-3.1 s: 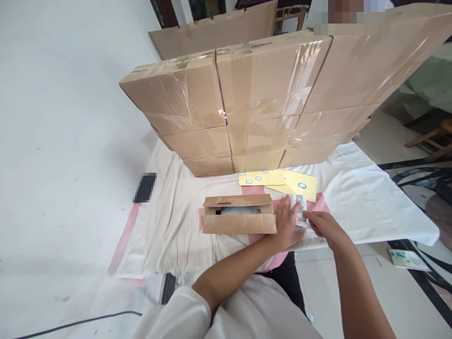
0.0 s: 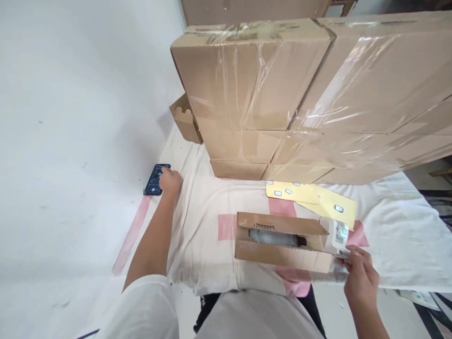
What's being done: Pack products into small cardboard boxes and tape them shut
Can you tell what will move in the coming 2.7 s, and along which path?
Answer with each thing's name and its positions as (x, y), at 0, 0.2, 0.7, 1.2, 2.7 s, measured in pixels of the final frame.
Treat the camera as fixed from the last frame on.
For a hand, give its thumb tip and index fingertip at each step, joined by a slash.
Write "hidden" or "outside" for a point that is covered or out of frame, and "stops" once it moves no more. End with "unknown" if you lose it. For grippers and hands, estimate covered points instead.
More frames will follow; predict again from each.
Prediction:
left hand: (173, 174)/(169, 172) (169, 172)/(164, 171) (168, 173)/(161, 171) (167, 175)/(157, 174) (170, 171)/(163, 170)

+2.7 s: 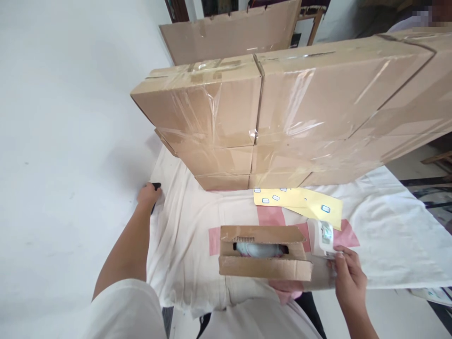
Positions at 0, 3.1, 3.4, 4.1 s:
right hand: (337, 254)/(330, 262) (333, 258)/(333, 273) stops

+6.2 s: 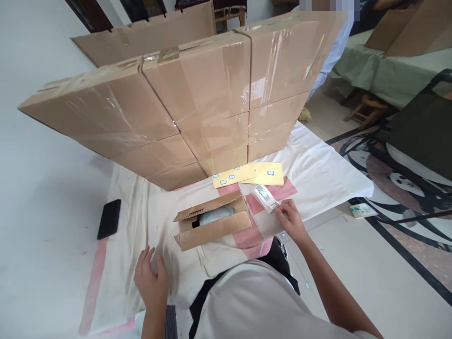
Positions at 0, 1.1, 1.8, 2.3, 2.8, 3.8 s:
clear tape strip: (268, 224) (262, 228) (187, 272) (190, 262) (192, 231) (194, 223)
left hand: (160, 255)/(156, 248) (154, 251)/(158, 244) (166, 287)/(189, 264) (160, 278)/(171, 277) (196, 239)/(184, 226) (214, 221)/(212, 211)
right hand: (275, 208)/(279, 215) (262, 221)/(270, 223) (210, 289)/(185, 277) (217, 252)/(215, 249) (223, 223)/(212, 209) (223, 220)/(216, 205)

